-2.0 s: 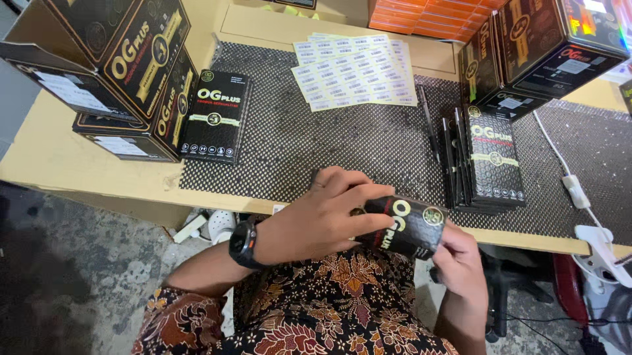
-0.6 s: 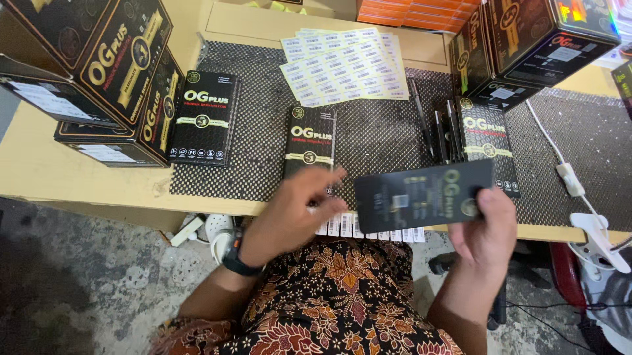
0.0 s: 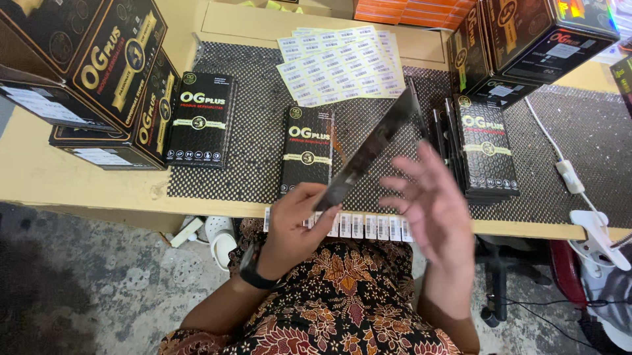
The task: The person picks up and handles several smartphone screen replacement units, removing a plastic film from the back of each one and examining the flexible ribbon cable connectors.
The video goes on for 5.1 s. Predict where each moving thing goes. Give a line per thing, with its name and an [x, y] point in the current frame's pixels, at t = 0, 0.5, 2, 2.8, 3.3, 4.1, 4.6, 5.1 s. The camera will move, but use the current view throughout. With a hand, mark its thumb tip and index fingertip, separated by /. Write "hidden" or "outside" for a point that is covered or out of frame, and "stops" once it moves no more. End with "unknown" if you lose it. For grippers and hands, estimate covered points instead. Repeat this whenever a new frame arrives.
smartphone screen with ribbon cable: [368, 148] [401, 157] [346, 111] [364, 106] [367, 122] [375, 126] [368, 112] [334, 102]
left hand: [337, 208]/[341, 191] [353, 220]/[357, 180] [320, 160]/[324, 122] [356, 192]/[344, 131] [360, 206]/[350, 145] [356, 196]/[354, 146] [362, 204]/[345, 131] [337, 181]/[318, 124]
right hand: [439, 200]/[422, 144] [390, 208]/[396, 161] [351, 197]/[367, 143] [363, 200]/[362, 180] [371, 206]/[372, 191] [369, 206]/[367, 191] [364, 211]/[376, 184] [344, 221]/[366, 178]

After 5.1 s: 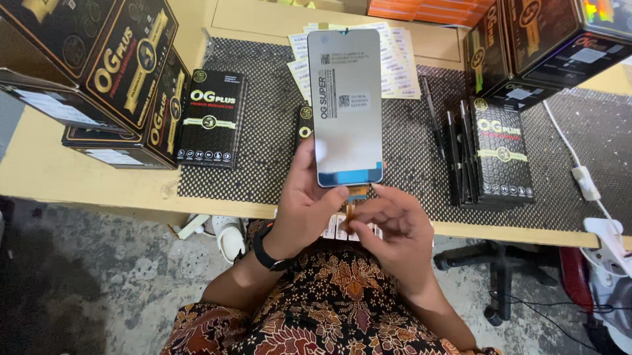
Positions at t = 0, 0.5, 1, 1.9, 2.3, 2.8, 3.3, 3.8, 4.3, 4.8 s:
smartphone screen with ribbon cable: [346, 108] [330, 103] [366, 142] [355, 140] [356, 137] [438, 238] [420, 198] [412, 189] [379, 143] [383, 174]
clear OG Plus protective film: hidden hidden hidden hidden hidden hidden [420, 198] [412, 189] [358, 208] [405, 251]
left hand: [347, 189]/[328, 130] [331, 179]/[315, 127] [343, 202]/[331, 151] [355, 194]/[334, 144] [357, 196]/[338, 144] [378, 260]/[413, 203] [352, 231]/[370, 219] [372, 244]/[378, 241] [372, 221]/[360, 227] [341, 238]/[348, 212]
right hand: [352, 228]/[375, 186] [372, 279]/[365, 264] [377, 235]/[374, 220] [364, 223]/[427, 163] [366, 211]/[409, 165] [473, 210]/[472, 164] [480, 191]/[491, 188] [496, 169]/[497, 170] [379, 250]/[382, 259] [484, 244]/[478, 241]

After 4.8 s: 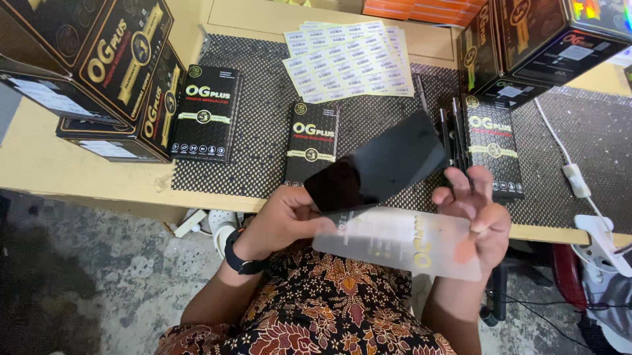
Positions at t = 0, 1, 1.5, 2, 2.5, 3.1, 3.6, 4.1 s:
smartphone screen with ribbon cable: [376, 166] [366, 182] [369, 187] [370, 188] [369, 189] [372, 186] [376, 202] [376, 207]
clear OG Plus protective film: [397, 242] [354, 249] [355, 253] [353, 252] [353, 253] [371, 193] [376, 202] [376, 207]
left hand: [335, 229]/[342, 203] [301, 205]/[307, 197] [303, 204]/[310, 197] [303, 203]/[312, 197] [301, 204]/[307, 200] [308, 206]/[316, 199] [306, 210]/[314, 199] [307, 214]/[318, 181]
right hand: [475, 234]/[469, 231] [424, 261]/[421, 259] [427, 269]/[424, 264] [429, 261]/[426, 267] [430, 261]/[427, 266] [442, 218]/[440, 216] [437, 227]/[441, 226] [443, 237]/[444, 235]

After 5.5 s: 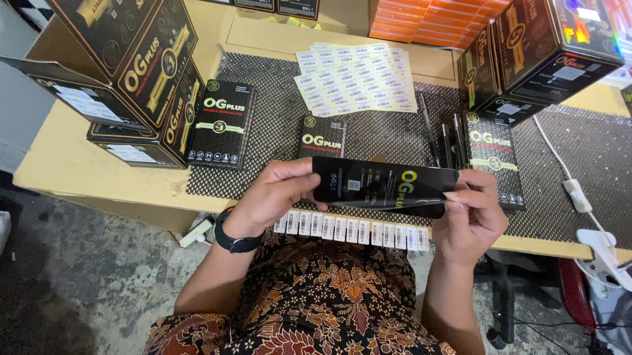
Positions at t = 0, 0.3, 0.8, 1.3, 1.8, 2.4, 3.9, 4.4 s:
smartphone screen with ribbon cable: [383, 187] [381, 187] [382, 186] [382, 172] [386, 141] [371, 133] [381, 71] [370, 73]
clear OG Plus protective film: [383, 183] [381, 184] [382, 178] [389, 142] [394, 106] [391, 97] [381, 71] [370, 73]
left hand: [319, 178]/[338, 165] [315, 171]/[338, 164] [324, 166]/[338, 166] [320, 139]/[333, 144] [327, 102]/[339, 110] [329, 100]/[338, 108] [348, 113]/[345, 94] [365, 126]/[351, 115]
right hand: [454, 200]/[454, 199] [452, 192]/[452, 194] [455, 174]/[454, 173] [475, 144]/[472, 143] [483, 105]/[480, 102] [472, 79]/[468, 79] [420, 95]/[438, 63] [357, 117]/[353, 113]

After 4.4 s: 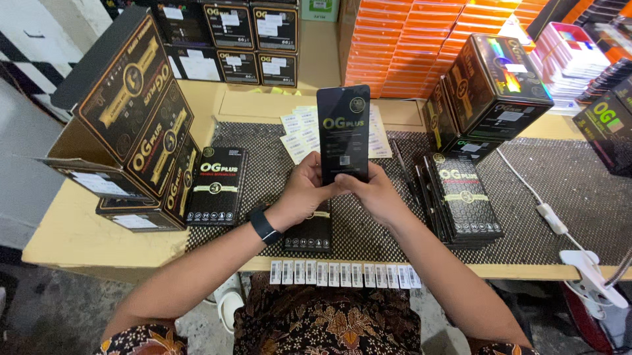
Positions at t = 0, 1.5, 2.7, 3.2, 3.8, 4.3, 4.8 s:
smartphone screen with ribbon cable: [344, 135] [356, 140] [379, 163] [380, 163] [379, 162] [376, 158] [360, 134]
clear OG Plus protective film: [344, 135] [356, 140] [379, 163] [380, 163] [379, 162] [376, 158] [360, 134]
left hand: [345, 179]/[332, 171] [350, 188]/[337, 179] [364, 209]/[348, 195] [361, 206]/[349, 196] [355, 202]/[345, 193] [356, 202]/[345, 188] [344, 180]/[332, 146]
right hand: [337, 173]/[334, 169] [382, 142]/[342, 154] [384, 153]/[383, 144] [412, 141]/[390, 122] [410, 142]/[395, 123] [389, 146]/[389, 130] [353, 164]/[352, 155]

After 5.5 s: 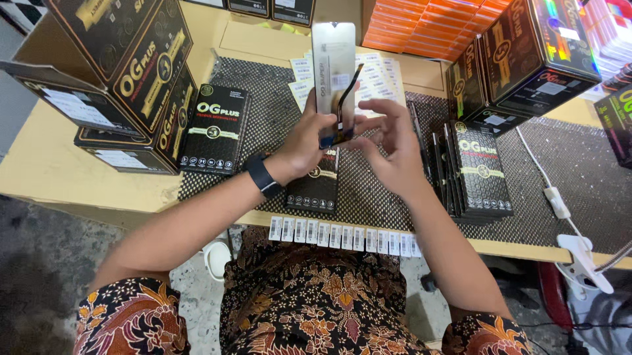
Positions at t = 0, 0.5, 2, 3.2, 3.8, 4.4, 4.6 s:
smartphone screen with ribbon cable: [334, 84] [346, 88] [357, 106] [368, 124] [358, 110] [337, 83] [362, 99]
white barcode sticker: [417, 246] [417, 246] [415, 245] [373, 145] [362, 124] [339, 104] hidden
left hand: [339, 115]/[340, 78] [343, 131]/[358, 109] [359, 177]/[377, 129] [357, 187]/[368, 163] [363, 183]/[386, 144] [347, 146]/[355, 104] [351, 152]/[351, 88]
right hand: [356, 141]/[371, 100] [365, 166]/[363, 158] [441, 259]/[424, 259] [362, 146]/[383, 144] [386, 127]/[425, 110] [352, 162]/[363, 141] [353, 158]/[370, 130]

